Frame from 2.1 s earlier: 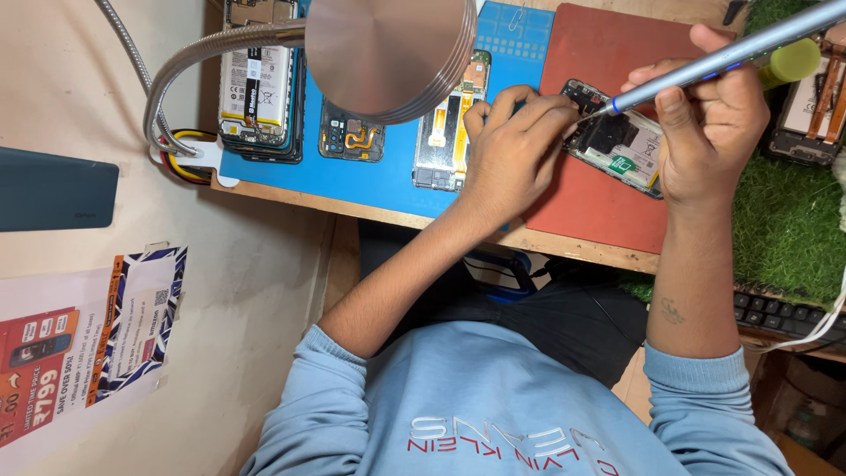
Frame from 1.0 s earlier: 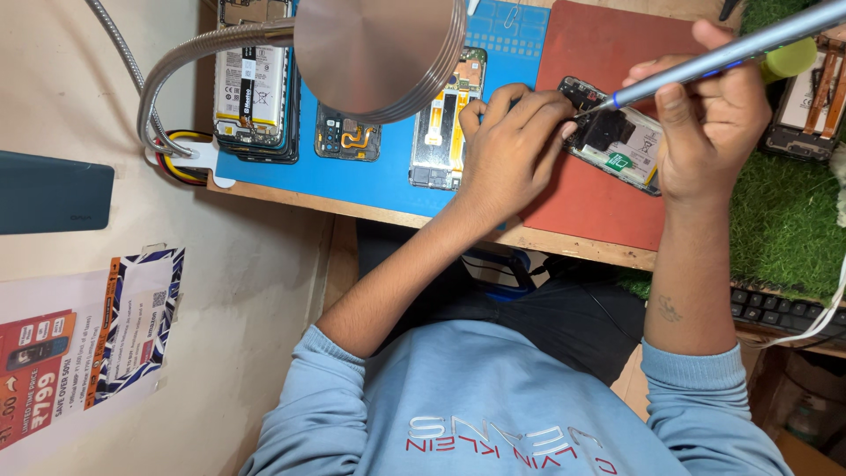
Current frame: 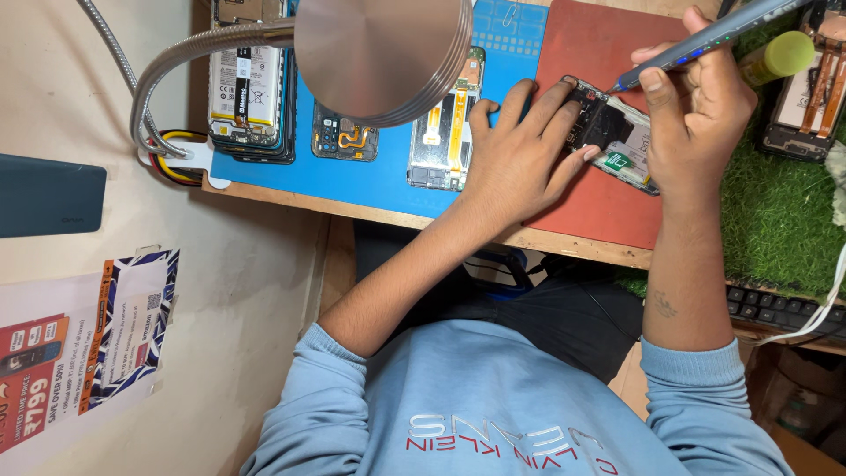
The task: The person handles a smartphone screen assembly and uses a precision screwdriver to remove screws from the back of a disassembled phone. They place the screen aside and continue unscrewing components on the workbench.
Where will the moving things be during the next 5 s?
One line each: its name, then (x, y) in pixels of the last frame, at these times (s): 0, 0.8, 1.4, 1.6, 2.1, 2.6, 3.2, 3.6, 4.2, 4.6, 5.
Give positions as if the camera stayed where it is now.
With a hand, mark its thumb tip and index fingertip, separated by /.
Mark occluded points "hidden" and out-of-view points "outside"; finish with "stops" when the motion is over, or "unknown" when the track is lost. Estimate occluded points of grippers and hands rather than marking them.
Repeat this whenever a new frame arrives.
silver and blue precision screwdriver: (707, 40) (714, 54) (720, 55) (720, 55) (720, 57) (716, 45) (704, 39) (694, 40) (674, 43) (676, 48) (670, 44)
left hand: (592, 153)/(571, 103) (570, 134)/(576, 112) (573, 131)/(572, 117) (570, 131)/(571, 117) (572, 130)/(569, 113) (592, 152)/(574, 107) (594, 154)/(573, 106) (594, 155)/(575, 107) (594, 155)/(578, 103) (598, 157)/(580, 105) (602, 159)/(584, 103)
right hand: (650, 63)/(686, 16) (663, 78)/(692, 29) (665, 80)/(691, 31) (665, 83)/(693, 33) (657, 88)/(685, 38) (654, 69)/(689, 24) (647, 64)/(684, 16) (643, 64)/(670, 22) (636, 66)/(649, 45) (640, 65)/(652, 54) (633, 73)/(642, 53)

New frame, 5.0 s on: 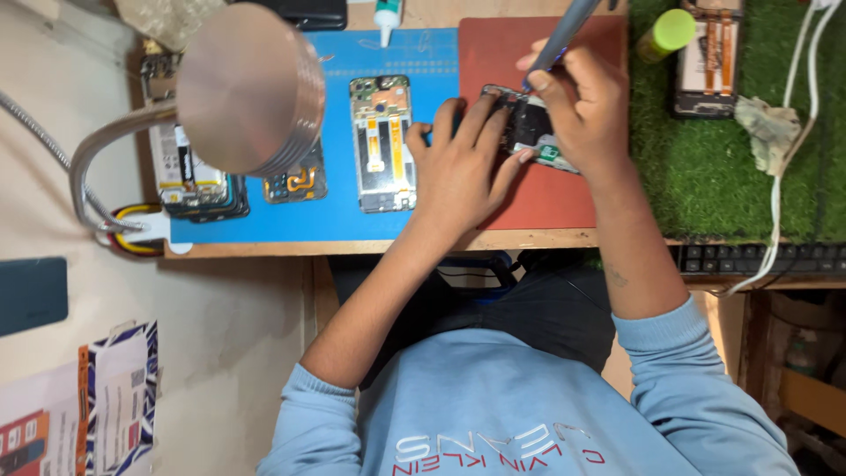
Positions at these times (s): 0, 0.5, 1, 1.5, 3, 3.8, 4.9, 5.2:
silver and blue precision screwdriver: (560, 40) (616, 17) (624, 24) (478, 33) (298, 77) (584, 42) (557, 90) (552, 102)
left hand: (529, 153)/(501, 106) (538, 160)/(517, 109) (539, 231)/(541, 197) (259, 206)/(255, 193) (283, 190)/(234, 176) (336, 200)/(306, 175) (488, 210)/(455, 152) (488, 209)/(455, 152)
right hand: (536, 71)/(540, 53) (592, 49)/(596, 10) (623, 28)/(628, 10) (435, 71)/(443, 50) (294, 83)/(289, 74) (518, 75)/(534, 54) (508, 114)/(522, 87) (505, 127)/(518, 99)

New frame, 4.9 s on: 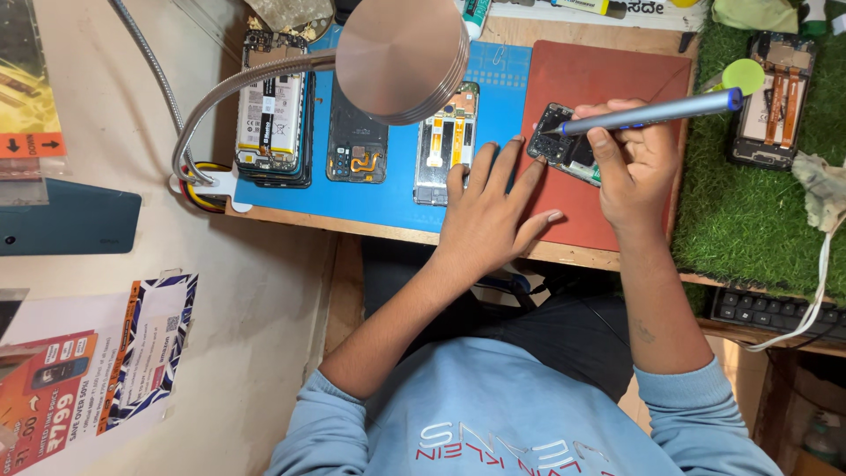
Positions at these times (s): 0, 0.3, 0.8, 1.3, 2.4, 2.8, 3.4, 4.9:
silver and blue precision screwdriver: (648, 115) (641, 125) (631, 128) (570, 92) (633, 110) (713, 143) (729, 149) (680, 62)
left hand: (557, 218)/(535, 158) (558, 217)/(535, 158) (558, 218)/(535, 159) (558, 217)/(536, 158) (350, 106)/(360, 95) (349, 99)/(362, 91) (352, 96)/(355, 77) (347, 100)/(342, 96)
right hand: (594, 130)/(613, 107) (590, 142)/(607, 118) (581, 144)/(596, 118) (545, 128)/(553, 114) (579, 134)/(585, 118) (686, 144)/(697, 134) (696, 149)/(708, 136) (627, 86)/(640, 80)

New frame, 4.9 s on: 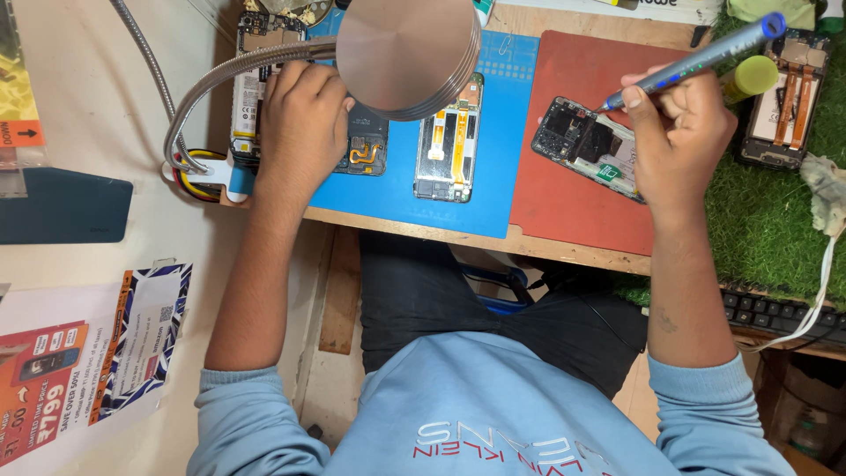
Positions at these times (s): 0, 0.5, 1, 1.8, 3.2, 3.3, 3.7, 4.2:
silver and blue precision screwdriver: (690, 65) (674, 53) (672, 49) (688, 65) (679, 67) (677, 68) (705, 74) (641, 104)
left hand: (348, 98)/(342, 94) (356, 110)/(352, 106) (346, 98)/(344, 87) (344, 92)/(356, 86) (397, 87)/(401, 70) (409, 116)/(412, 106) (481, 214)/(473, 212) (504, 229)/(516, 206)
right hand: (635, 89)/(648, 83) (635, 70)/(636, 74) (627, 75)/(640, 77) (635, 81)/(648, 85) (626, 85)/(645, 88) (628, 85)/(645, 85) (639, 90)/(651, 87) (582, 123)/(600, 107)

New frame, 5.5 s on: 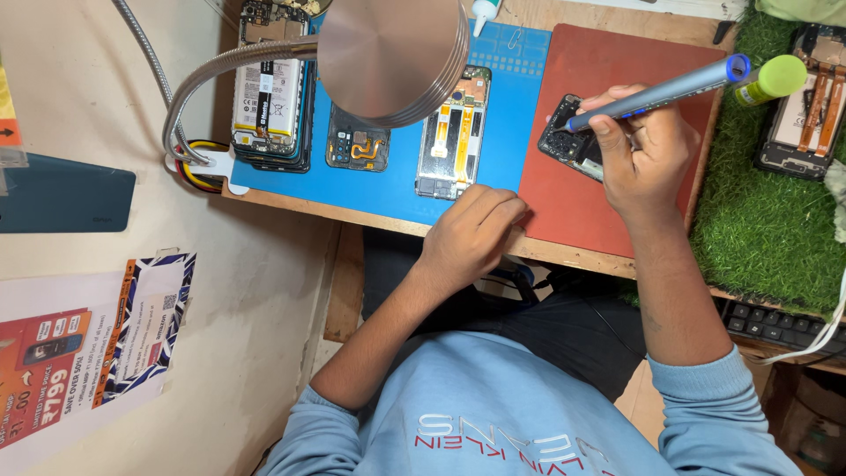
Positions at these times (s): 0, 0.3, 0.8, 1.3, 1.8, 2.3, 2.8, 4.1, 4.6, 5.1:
silver and blue precision screwdriver: (654, 98) (668, 99) (649, 106) (643, 108) (640, 116) (629, 112) (619, 115) (725, 128) (722, 128) (723, 134)
left hand: (518, 227)/(522, 206) (517, 227)/(523, 206) (518, 228)/(521, 206) (519, 227)/(522, 206) (518, 227)/(521, 207) (517, 227)/(520, 208) (511, 214)/(511, 204) (548, 172)/(552, 157) stops
right hand: (592, 115)/(609, 104) (603, 121)/(620, 106) (590, 131)/(608, 114) (584, 132)/(602, 119) (597, 129)/(605, 125) (576, 131)/(595, 126) (568, 137)/(589, 130) (656, 147)/(667, 133) stops

